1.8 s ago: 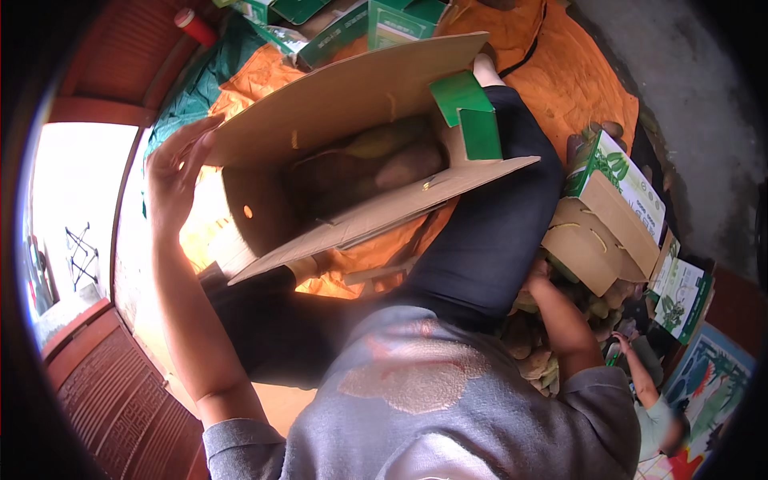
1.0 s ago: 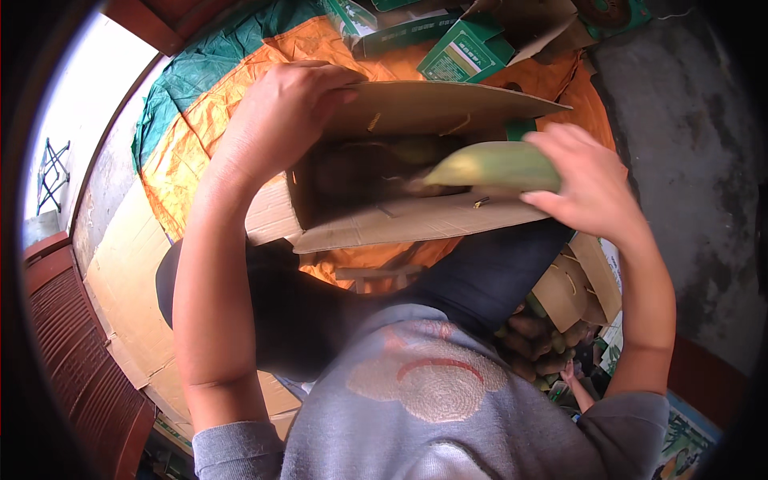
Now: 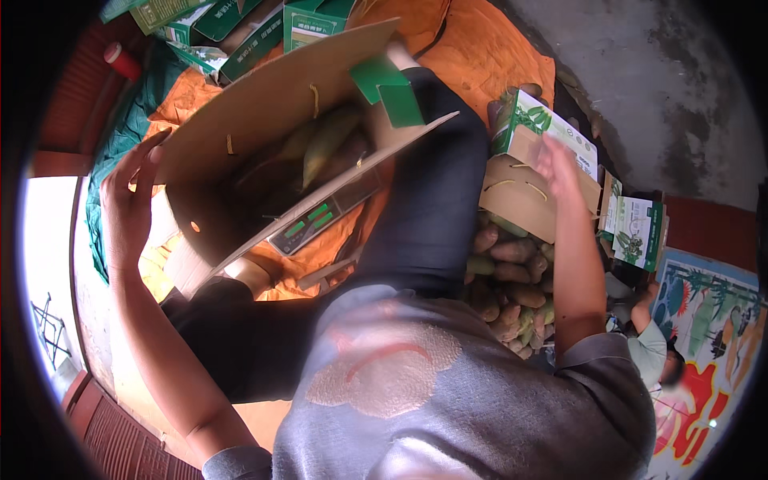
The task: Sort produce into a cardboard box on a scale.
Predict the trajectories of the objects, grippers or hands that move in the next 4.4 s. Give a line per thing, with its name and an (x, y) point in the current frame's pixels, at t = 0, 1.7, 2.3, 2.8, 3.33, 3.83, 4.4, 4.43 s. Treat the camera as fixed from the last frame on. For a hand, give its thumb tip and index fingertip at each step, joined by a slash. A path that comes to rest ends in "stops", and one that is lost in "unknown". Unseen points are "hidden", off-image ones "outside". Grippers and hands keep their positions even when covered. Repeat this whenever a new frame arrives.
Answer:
plump brown sweet potato: hidden hidden hidden hidden (521, 62) (289, 171) (275, 200) (275, 200)
right hand: (544, 133)/(538, 137) (488, 163)/(485, 161) (455, 171)/(455, 168) (474, 198)/(481, 181) (539, 138)/(550, 33) (311, 166)/(284, 138) (505, 25)/(497, 5) (551, 27)/(550, 14)

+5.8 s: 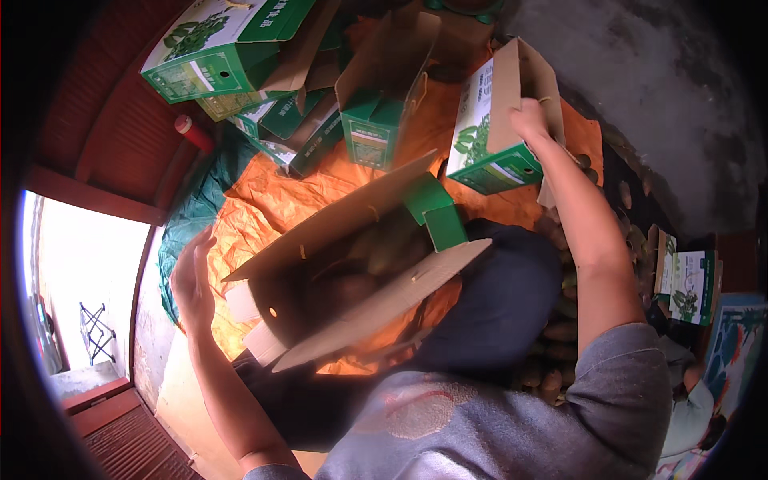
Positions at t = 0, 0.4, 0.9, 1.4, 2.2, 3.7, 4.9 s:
green and white printed carton: (504, 120) (439, 119) stops
slender brown sweet potato: hidden hidden hidden hidden (596, 179) hidden (349, 248)
left hand: (198, 246)/(207, 232) (196, 253)/(205, 238) (210, 257)/(221, 238) (208, 259)/(214, 243) (258, 273)/(253, 251) (176, 275)/(183, 248) (216, 269)/(221, 249)
right hand: (509, 107)/(510, 104) (494, 72)/(506, 58) (563, 281)/(565, 271) (529, 326)/(533, 309) (610, 205)/(621, 172) (548, 354)/(548, 338) (568, 349)/(577, 335)

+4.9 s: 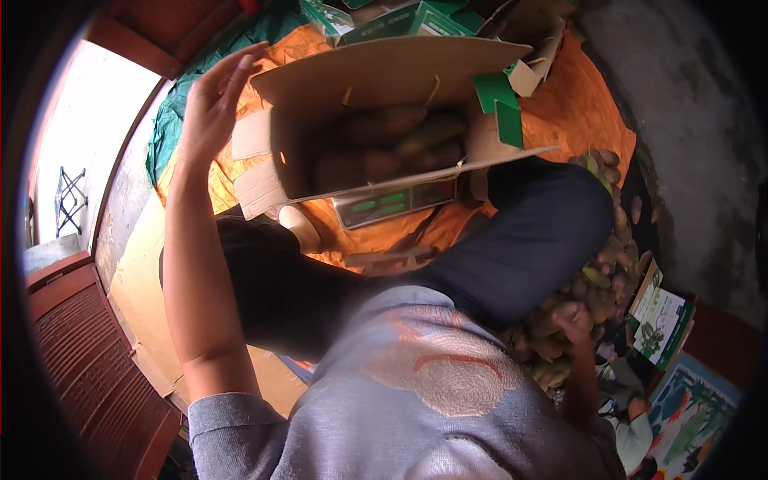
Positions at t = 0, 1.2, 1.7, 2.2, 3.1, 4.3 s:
left hand: (251, 60)/(263, 48) (290, 73)/(292, 67) (243, 47)/(258, 38) (216, 49)/(235, 43) (220, 50)/(234, 40) (307, 48)/(305, 51)
right hand: (557, 315)/(568, 304) (404, 150)/(386, 117) (672, 162)/(676, 150) (498, 316)/(498, 309) (561, 267)/(562, 262) (512, 134)/(512, 132)

